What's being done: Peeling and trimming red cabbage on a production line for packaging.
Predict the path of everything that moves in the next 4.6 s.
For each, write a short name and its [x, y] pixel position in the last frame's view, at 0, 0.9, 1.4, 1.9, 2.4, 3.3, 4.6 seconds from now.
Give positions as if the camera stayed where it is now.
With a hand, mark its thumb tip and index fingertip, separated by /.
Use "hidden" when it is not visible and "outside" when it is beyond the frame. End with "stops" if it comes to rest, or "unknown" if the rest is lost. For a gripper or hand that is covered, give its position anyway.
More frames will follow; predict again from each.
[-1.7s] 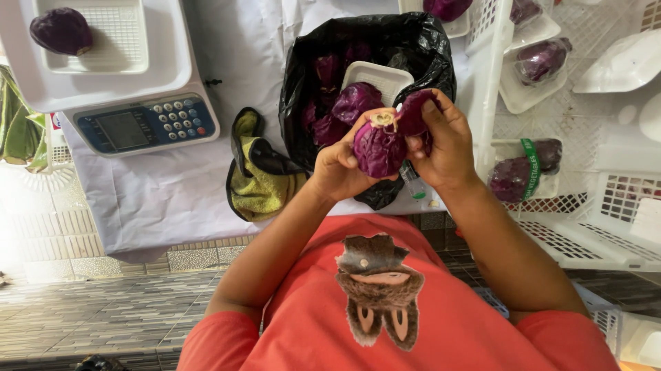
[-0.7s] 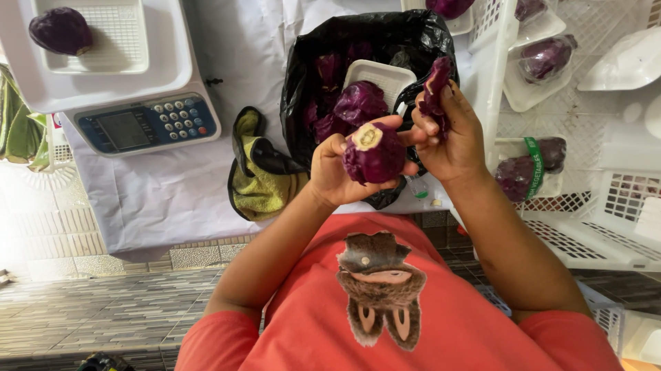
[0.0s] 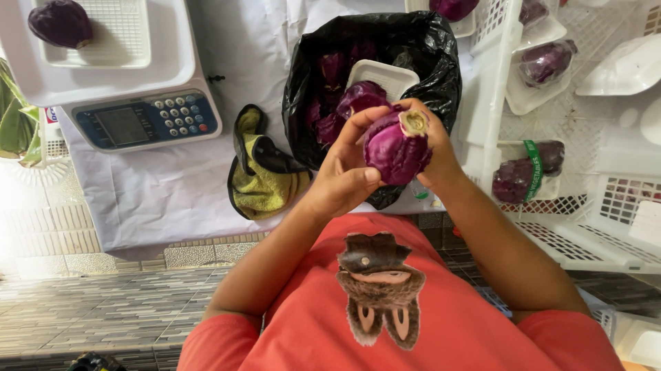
small red cabbage head: [397, 147] [393, 168] [387, 150] [386, 151] [395, 131] stops
left hand: [376, 172]/[384, 106] [355, 175]/[403, 124] [358, 154]/[388, 125] [358, 144]/[388, 124] [360, 128]/[356, 104] [358, 113]/[362, 115] [361, 121]/[359, 121]
right hand: [400, 121]/[392, 110] [425, 138]/[386, 94] [404, 139]/[388, 105] [399, 158]/[386, 99] [384, 161]/[398, 92] [410, 150]/[399, 91] [385, 155]/[412, 106]

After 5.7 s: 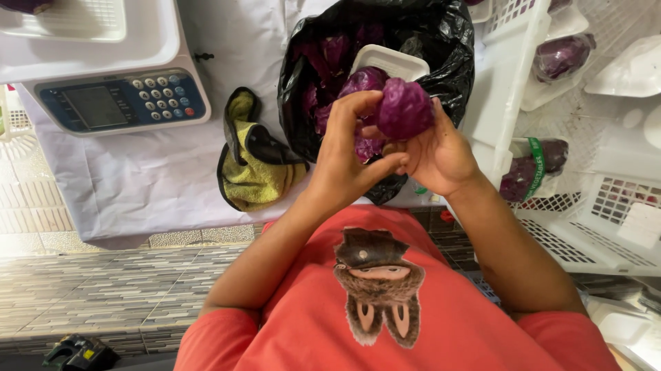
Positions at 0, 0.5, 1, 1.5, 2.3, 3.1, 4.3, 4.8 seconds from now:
small red cabbage head: [404, 109] [338, 117] [331, 125] [328, 115] [352, 123] [376, 135] [396, 135] [313, 97]
green-handled utility knife: [419, 187] [419, 187] [408, 185] [385, 199] [405, 165] [412, 133] [390, 124] [390, 124]
left hand: [409, 154]/[376, 92] [343, 114]/[331, 92] [304, 104]/[337, 88] [311, 89]/[334, 86] [338, 96]/[352, 95] [352, 113]/[382, 107] [400, 163]/[381, 102] [332, 120]/[288, 75]
right hand: [435, 99]/[384, 110] [405, 138]/[412, 125] [408, 136]/[410, 123] [394, 143]/[382, 100] [375, 153]/[369, 108] [404, 117]/[410, 77] [403, 169]/[415, 83] [400, 146]/[413, 80]

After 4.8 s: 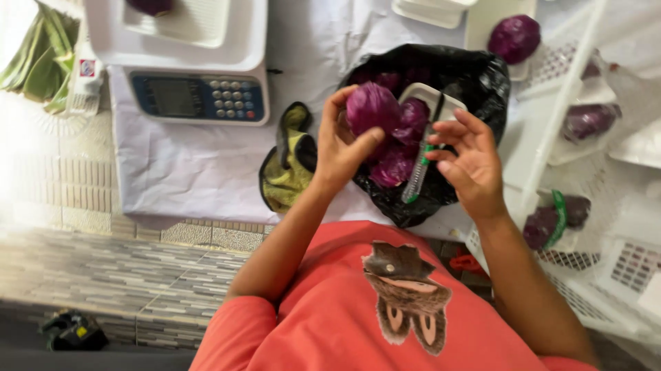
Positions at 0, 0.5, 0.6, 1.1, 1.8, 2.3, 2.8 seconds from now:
small red cabbage head: [372, 110] [199, 20] [192, 21] hidden hidden hidden hidden
left hand: [385, 132]/[354, 89] [202, 6]/[197, 12] [196, 6]/[200, 18] [205, 7]/[170, 5] [312, 105]/[311, 121] [295, 107]/[292, 109] [316, 162]/[323, 159]
right hand: [440, 165]/[461, 111] [447, 166]/[450, 131] [447, 167]/[449, 133] [444, 167]/[438, 141] [449, 157]/[445, 134] [451, 159]/[447, 140] [455, 161]/[448, 162]

